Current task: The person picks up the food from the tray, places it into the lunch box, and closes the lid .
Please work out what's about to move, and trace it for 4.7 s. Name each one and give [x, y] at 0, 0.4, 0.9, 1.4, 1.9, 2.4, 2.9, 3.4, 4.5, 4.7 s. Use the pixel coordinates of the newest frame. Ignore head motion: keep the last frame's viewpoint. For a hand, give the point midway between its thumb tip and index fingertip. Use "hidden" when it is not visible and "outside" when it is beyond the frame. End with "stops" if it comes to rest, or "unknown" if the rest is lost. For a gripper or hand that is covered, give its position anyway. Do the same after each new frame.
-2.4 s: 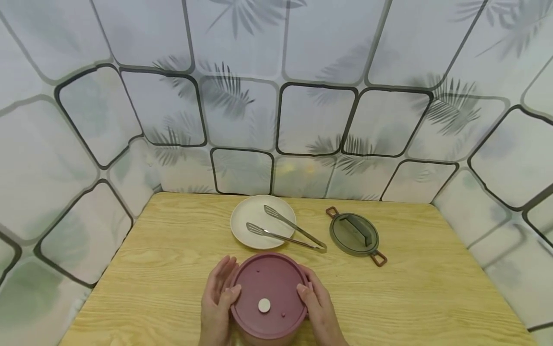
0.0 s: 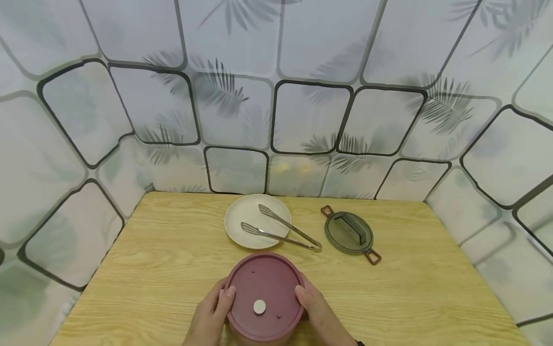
right hand: [292, 273] [293, 278] [294, 279] [293, 277] [294, 275] [294, 273] [293, 273] [306, 263] [352, 241] [355, 239]

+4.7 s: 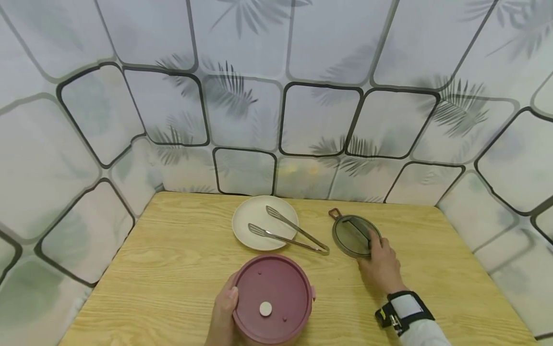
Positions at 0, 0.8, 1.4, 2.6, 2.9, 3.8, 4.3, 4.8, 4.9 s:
transparent gray lid with handle and latches: [357, 236] [354, 239] [343, 229] [272, 280] [270, 287] stops
left hand: [242, 278] [243, 278] [242, 277] [233, 274] [228, 280] [223, 280] [227, 292] stops
right hand: [364, 243] [361, 249] [349, 241] [297, 297] [295, 301] [294, 287] [293, 274] [289, 270] [289, 269]

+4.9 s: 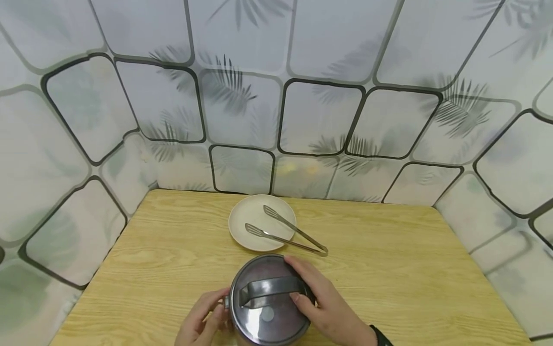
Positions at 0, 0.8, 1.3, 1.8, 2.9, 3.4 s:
left hand: [226, 295] [243, 261] [246, 263] [246, 265] [235, 276] unknown
right hand: [288, 273] [290, 273] [291, 273] [302, 270] [304, 277] unknown

